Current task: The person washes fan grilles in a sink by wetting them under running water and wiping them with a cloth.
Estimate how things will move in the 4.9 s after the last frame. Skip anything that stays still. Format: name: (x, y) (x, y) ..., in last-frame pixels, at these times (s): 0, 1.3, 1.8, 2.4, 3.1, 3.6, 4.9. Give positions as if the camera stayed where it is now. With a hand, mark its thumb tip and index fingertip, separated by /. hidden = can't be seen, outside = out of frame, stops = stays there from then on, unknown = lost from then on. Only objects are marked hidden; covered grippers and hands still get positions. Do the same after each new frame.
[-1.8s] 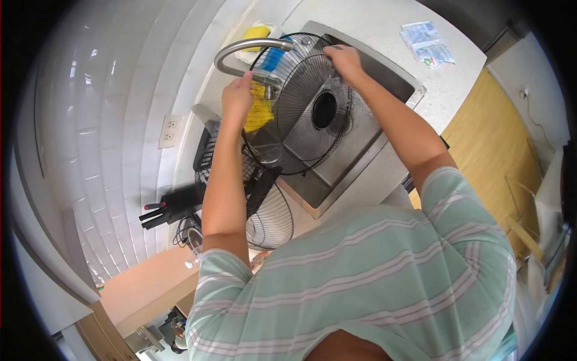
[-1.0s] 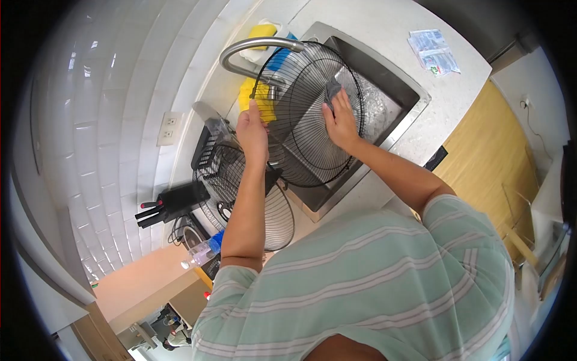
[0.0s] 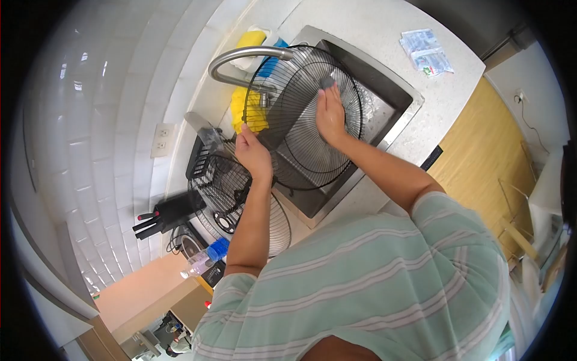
black wire fan grille with solid round hub: (305, 116) (304, 122) (307, 119) (305, 117) (305, 116) (299, 126) (360, 120)
small gray cloth: (326, 83) (328, 104) (323, 86) (313, 87) (359, 87) hidden (451, 70)
left hand: (243, 127)/(257, 133) (241, 129)/(256, 134) (242, 124)/(256, 130) (242, 127)/(256, 133) (241, 124)/(255, 132) (242, 106)/(256, 113) (290, 64)/(262, 56)
right hand: (321, 91)/(322, 92) (328, 114)/(329, 106) (323, 91)/(325, 85) (302, 103)/(310, 91) (348, 90)/(350, 88) (268, 69)/(281, 70) (441, 61)/(429, 50)

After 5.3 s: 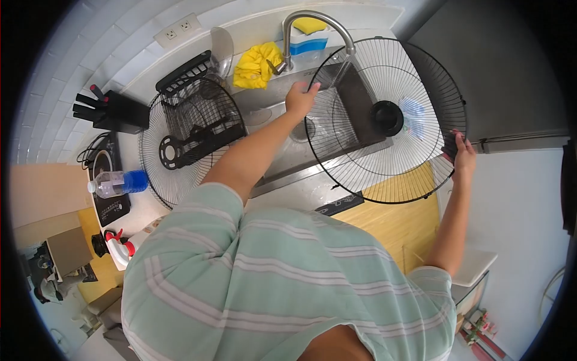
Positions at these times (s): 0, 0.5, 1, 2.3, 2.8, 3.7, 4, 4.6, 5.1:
black wire fan grille with solid round hub: (386, 119) (357, 106) (305, 105) (307, 120) (352, 134) (336, 115) (321, 126) (313, 137) (319, 122)
small gray cloth: (451, 147) (418, 128) (373, 117) (368, 166) (437, 173) (395, 98) (380, 115) (343, 109) (366, 101)
left hand: (316, 86)/(311, 91) (288, 79)/(302, 89) (259, 56)/(260, 64) (262, 38)/(272, 41) (286, 95)/(282, 95) (368, 116)/(366, 104) (380, 131)/(375, 109) (334, 96)/(345, 97) (357, 101)/(360, 99)
right hand: (458, 134)/(453, 130) (423, 116)/(418, 116) (368, 113)/(369, 112) (364, 156)/(360, 153) (435, 154)/(433, 149) (385, 85)/(385, 84) (376, 98)/(379, 95) (373, 126)/(376, 133) (364, 113)/(374, 93)

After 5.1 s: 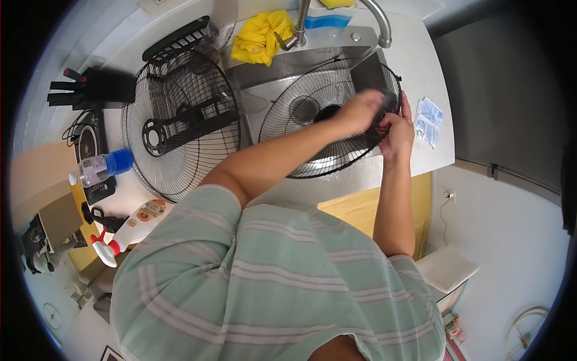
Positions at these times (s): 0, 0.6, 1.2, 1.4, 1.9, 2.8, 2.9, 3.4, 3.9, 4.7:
black wire fan grille with solid round hub: (328, 116) (333, 117) (335, 123) (336, 123) (338, 125) (347, 123) (351, 122) (359, 123) (363, 123) (351, 123)
small gray cloth: (387, 101) (378, 90) (376, 85) (363, 71) (378, 96) (344, 67) (355, 85) (350, 91) (362, 99) (329, 89)
left hand: (377, 100)/(380, 97) (380, 104)/(373, 94) (376, 97)/(376, 91) (357, 78)/(356, 76) (380, 101)/(379, 92) (347, 71)/(339, 66) (357, 86)/(350, 79) (341, 85)/(334, 82) (358, 100)/(353, 94) (328, 94)/(321, 92)
right hand: (383, 118)/(397, 94) (390, 134)/(408, 106) (393, 144)/(413, 114) (395, 150)/(417, 118) (399, 149)/(418, 117) (404, 162)/(428, 129) (406, 163)/(431, 131) (413, 167)/(439, 138) (415, 167)/(441, 140) (407, 166)/(435, 139)

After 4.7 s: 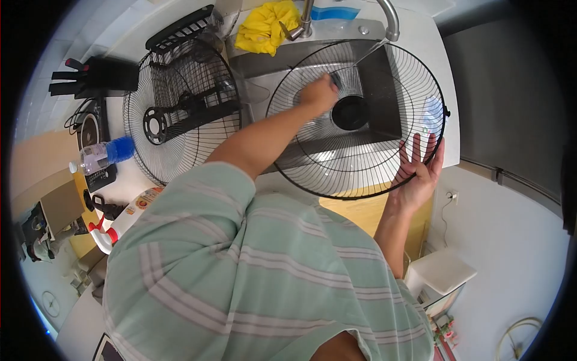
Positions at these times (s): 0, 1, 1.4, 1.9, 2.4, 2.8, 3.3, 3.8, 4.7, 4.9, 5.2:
black wire fan grille with solid round hub: (354, 116) (363, 114) (369, 113) (373, 115) (362, 118) (359, 115) (367, 115) stops
small gray cloth: (334, 81) (340, 87) (362, 127) (323, 120) (362, 131) (353, 151) (367, 126) (321, 107) (336, 90) (373, 72) (365, 76)
left hand: (333, 86)/(326, 84) (336, 92)/(331, 87) (359, 135)/(356, 126) (315, 122)/(310, 115) (351, 137)/(353, 128) (350, 150)/(343, 153) (358, 132)/(365, 123) (320, 119)/(318, 110) (337, 97)/(337, 90) (378, 66)/(374, 66) (370, 66)/(371, 67)
right hand: (410, 164)/(440, 137) (417, 163)/(445, 146) (412, 166)/(445, 146) (411, 167)/(445, 152) (404, 164)/(435, 146) (401, 162)/(434, 144) (411, 164)/(443, 147) stops

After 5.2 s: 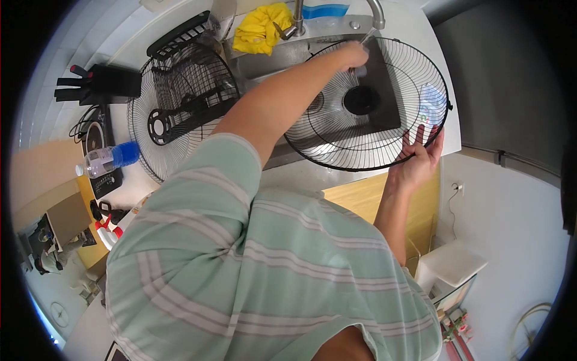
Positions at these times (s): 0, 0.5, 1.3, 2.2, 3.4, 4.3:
black wire fan grille with solid round hub: (364, 102) (361, 104) (382, 106) (432, 144) (66, 78) (135, 114)
small gray cloth: (359, 69) (369, 99) (273, 25) (314, 74) (76, 134) (168, 178)
left hand: (363, 58)/(365, 59) (378, 103)/(363, 101) (291, 28)/(273, 23) (323, 56)/(320, 55) (49, 135)/(77, 95) (154, 166)/(160, 162)
right hand: (411, 145)/(439, 127) (411, 143)/(439, 125) (429, 145)/(457, 123) (480, 218)/(510, 195) unknown

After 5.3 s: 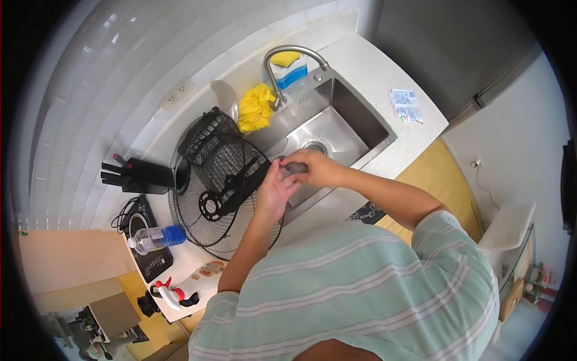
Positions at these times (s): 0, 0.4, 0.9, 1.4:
small gray cloth: (294, 168) (354, 76) (358, 90) (358, 90)
left hand: (276, 163)/(286, 158) (307, 150)/(308, 149) (321, 121)/(318, 117) outside
right hand: (296, 176)/(285, 162) (352, 82)/(351, 73) (360, 121)/(356, 110) (392, 275)/(395, 268)

